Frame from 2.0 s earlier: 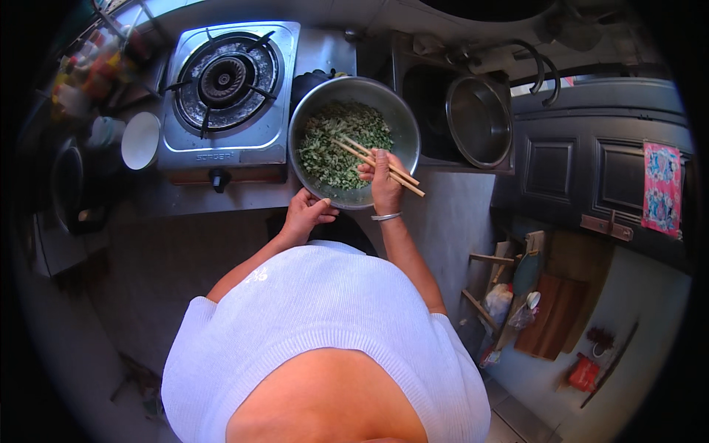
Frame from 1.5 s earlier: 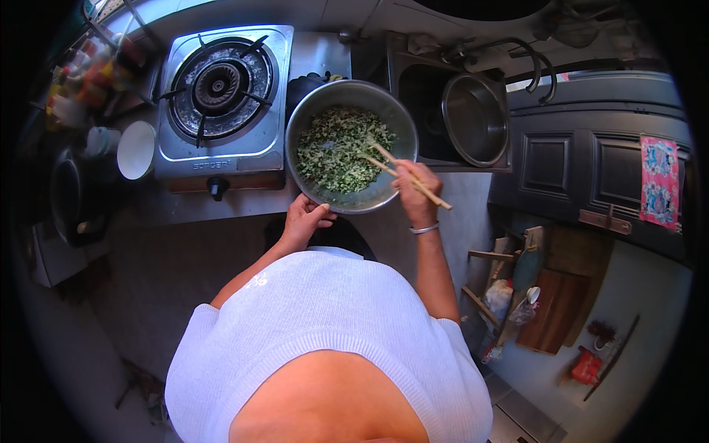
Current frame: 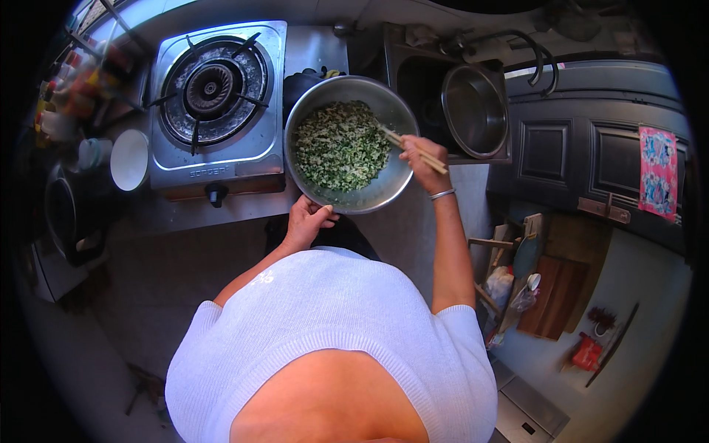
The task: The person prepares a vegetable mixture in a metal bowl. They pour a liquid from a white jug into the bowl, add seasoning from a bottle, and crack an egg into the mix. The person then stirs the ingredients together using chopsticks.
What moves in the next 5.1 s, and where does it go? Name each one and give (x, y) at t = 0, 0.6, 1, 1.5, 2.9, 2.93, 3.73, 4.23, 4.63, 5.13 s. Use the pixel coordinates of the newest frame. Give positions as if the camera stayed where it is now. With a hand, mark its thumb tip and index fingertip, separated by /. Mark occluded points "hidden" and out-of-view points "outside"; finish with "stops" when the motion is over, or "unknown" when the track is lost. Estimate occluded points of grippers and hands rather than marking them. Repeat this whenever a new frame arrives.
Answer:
pair of wooden chopsticks: (412, 150) (348, 177) (396, 166) (376, 182) hidden hidden hidden hidden hidden hidden
left hand: (329, 206)/(328, 198) (329, 206)/(326, 198) (329, 204)/(327, 198) (317, 198)/(315, 197) (477, 295)/(477, 291) (479, 298)/(479, 295) (506, 332)/(504, 330) (517, 338)/(516, 337) (509, 353)/(509, 351) (507, 369)/(502, 369)
right hand: (408, 146)/(403, 142) (342, 169)/(339, 162) (389, 160)/(389, 155) (369, 188)/(369, 175) (460, 350)/(457, 352) (458, 351)/(454, 353) (488, 387)/(487, 386) (494, 379)/(494, 379) (496, 378)/(495, 378) (481, 389)/(482, 387)

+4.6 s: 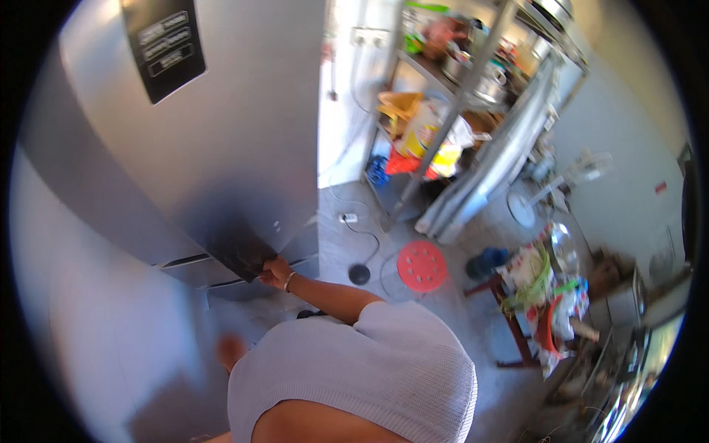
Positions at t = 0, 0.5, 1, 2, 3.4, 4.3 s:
steel fridge door with black label: (216, 138) (355, 147) (358, 128) (384, 121) stops
plain steel fridge door: (89, 177) (89, 177) (121, 195) (95, 255) (50, 262) (50, 262)
clear plastic fridge drawer: hidden hidden hidden (207, 175) (207, 208) (206, 208)
left hand: (233, 334)/(235, 337) (207, 263)/(218, 263) (184, 240)/(197, 234) (187, 312)/(195, 306) (170, 224)/(173, 226) (179, 193)/(174, 182)
right hand: (263, 264)/(263, 260) (351, 270)/(347, 275) (383, 247)/(373, 254) (227, 187)/(225, 190) (209, 220)/(203, 213) (205, 224)/(200, 224)

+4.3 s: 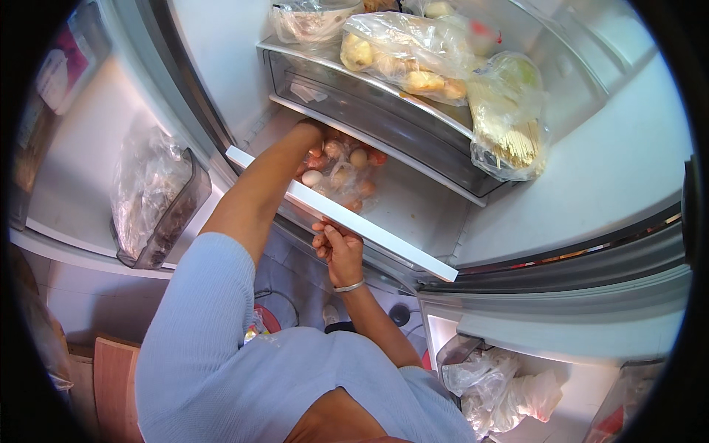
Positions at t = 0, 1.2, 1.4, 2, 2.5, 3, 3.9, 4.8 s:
steel fridge door with black label: (554, 388) (554, 388) (554, 388) (638, 356) hidden (503, 147) hidden hidden
plain steel fridge door: (100, 155) (100, 155) (91, 130) (137, 150) (270, 50) (229, 87) hidden hidden
clear plastic fridge drawer: (343, 216) (375, 165) (375, 165) (375, 165) (375, 165) hidden hidden hidden
white egg: hidden (98, 252) (95, 227) (158, 299) (281, 243) (271, 399) outside hidden
left hand: (326, 147)/(330, 128) (83, 260)/(93, 243) (88, 225)/(99, 214) (134, 298)/(161, 274) (260, 236)/(289, 212) (259, 399)/(270, 387) outside outside
right hand: (327, 225)/(323, 217) (347, 190)/(344, 191) (360, 297)/(357, 298) (498, 395)/(494, 391) (441, 395)/(447, 391) (348, 289)/(344, 272) outside unknown

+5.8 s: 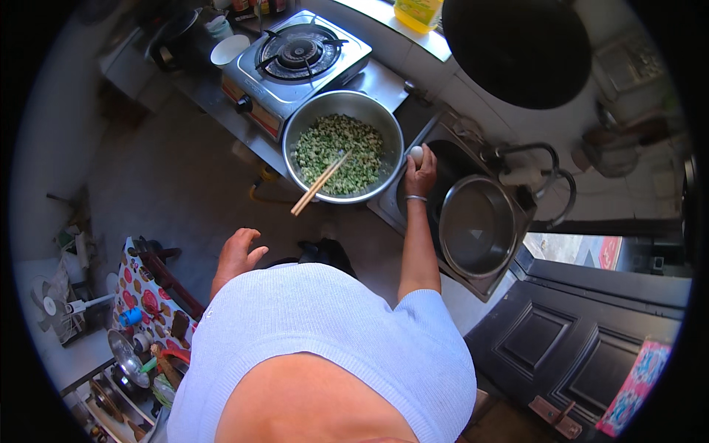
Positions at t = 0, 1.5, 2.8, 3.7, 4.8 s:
white egg: (417, 155) (338, 150) (369, 132) (148, 190) hidden
left hand: (264, 251)/(258, 237) (331, 154)/(333, 138) (306, 138)/(304, 127) (141, 193)/(145, 190) (142, 255)/(145, 262)
right hand: (409, 158)/(422, 146) (338, 159)/(341, 136) (375, 149)/(380, 129) (148, 192)/(153, 187) (184, 155)/(182, 158)

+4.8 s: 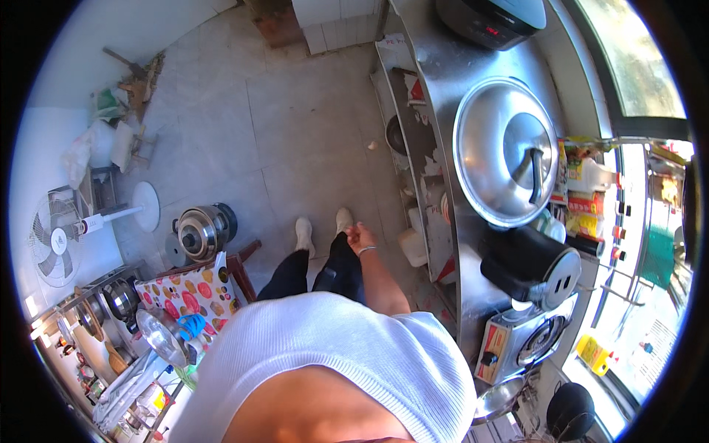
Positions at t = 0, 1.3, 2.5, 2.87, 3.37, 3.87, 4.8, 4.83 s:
pair of wooden chopsticks: (467, 413) (467, 413) (467, 413) (465, 413) (485, 411) (484, 416) (481, 425) (480, 424)
left hand: (247, 301)/(247, 307) (300, 224)/(293, 221) (299, 235)/(301, 228) (359, 270)/(358, 264) (428, 386)/(432, 380) (464, 390)/(466, 383) (468, 384)/(466, 380) (468, 384)/(467, 381)
right hand: (358, 221)/(355, 225) (377, 158)/(380, 153) (394, 385)/(395, 389) (453, 411)/(452, 410) (488, 400)/(485, 399) (486, 407)/(482, 403) (479, 414)/(478, 412) (476, 413)/(475, 411)

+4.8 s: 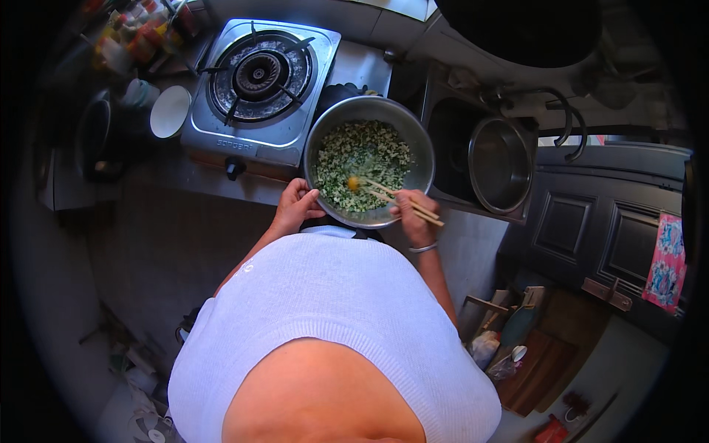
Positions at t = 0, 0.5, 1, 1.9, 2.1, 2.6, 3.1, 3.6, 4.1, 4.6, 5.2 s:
pair of wooden chopsticks: (402, 202) (391, 190) (389, 190) (390, 168) (397, 187) (413, 188) (428, 183) (433, 186) (380, 208) (411, 210) (362, 180)
right hand: (399, 194)/(396, 194) (386, 185)/(386, 183) (384, 182)/(381, 184) (389, 162)/(385, 160) (395, 178)/(390, 182) (410, 177)/(405, 183) (422, 174)/(418, 175) (431, 174)/(427, 176) (370, 201)/(371, 199) (403, 197)/(403, 201) (355, 173)/(352, 171)

